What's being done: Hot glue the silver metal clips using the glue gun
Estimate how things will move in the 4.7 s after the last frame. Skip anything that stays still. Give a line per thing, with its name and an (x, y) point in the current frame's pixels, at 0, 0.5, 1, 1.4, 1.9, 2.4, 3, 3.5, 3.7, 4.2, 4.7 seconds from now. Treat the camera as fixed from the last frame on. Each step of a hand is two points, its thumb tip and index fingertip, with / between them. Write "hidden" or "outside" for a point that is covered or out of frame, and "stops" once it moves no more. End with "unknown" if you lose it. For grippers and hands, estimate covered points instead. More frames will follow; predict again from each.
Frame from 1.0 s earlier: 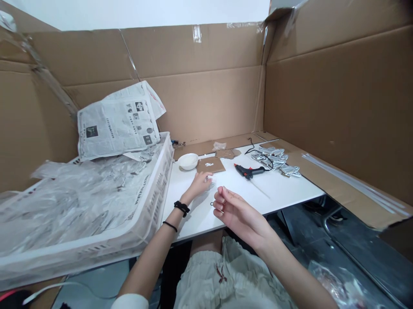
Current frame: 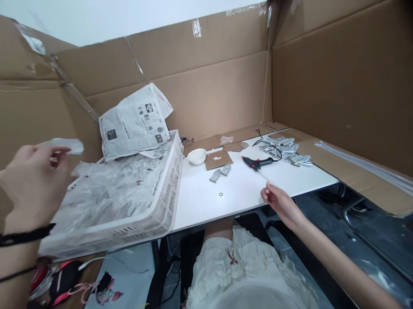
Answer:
silver metal clip: (216, 176) (216, 176) (216, 176) (207, 169) (201, 161) (204, 158) (205, 161) (207, 170) (203, 170) (199, 173) (199, 173)
silver metal clip: (225, 170) (225, 170) (225, 170) (225, 170) (225, 170) (225, 170) (225, 170) (225, 170) (225, 170) (225, 166) (205, 159)
right hand: (266, 181)/(269, 193) (223, 160)/(228, 166) (201, 151)/(203, 150) (207, 148)/(207, 150) (214, 152)/(217, 156) (207, 164)/(204, 166) (212, 157)/(212, 152) (203, 149)/(206, 151) (204, 150)/(206, 150) (205, 144)/(208, 146) (209, 162)/(209, 165)

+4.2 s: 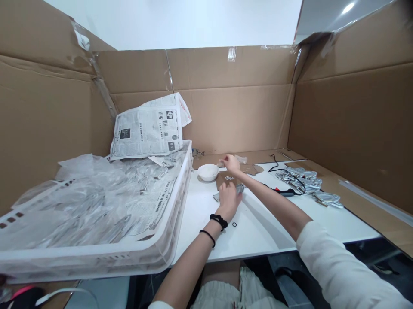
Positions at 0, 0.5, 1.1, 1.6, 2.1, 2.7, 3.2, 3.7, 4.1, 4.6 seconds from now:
black and red hot glue gun: (279, 192) (279, 192) (272, 189) (268, 188) (250, 181) stops
silver metal clip: (239, 189) (220, 178) (223, 178) (224, 179) (224, 180) (226, 179) stops
left hand: (240, 193)/(235, 189) (222, 181)/(221, 179) (224, 178)/(225, 182) (229, 181)/(227, 183) (228, 182)/(226, 180) (231, 182)/(229, 180) stops
right hand: (221, 160)/(223, 163) (226, 183)/(224, 186) (269, 181)/(259, 174) (273, 193)/(268, 188) (243, 181)/(243, 184) (243, 180)/(244, 190) (244, 179)/(246, 191) stops

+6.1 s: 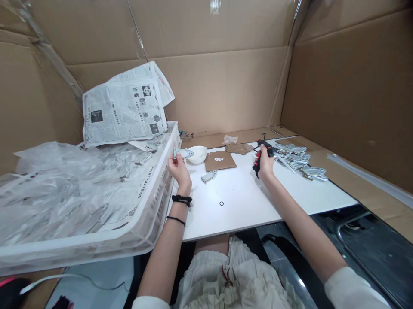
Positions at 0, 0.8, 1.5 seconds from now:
black and red hot glue gun: (261, 154) (247, 159) (234, 162)
silver metal clip: (183, 154) (213, 166) (215, 167)
left hand: (177, 153)/(177, 154) (213, 162)/(214, 160) (216, 165)/(216, 161)

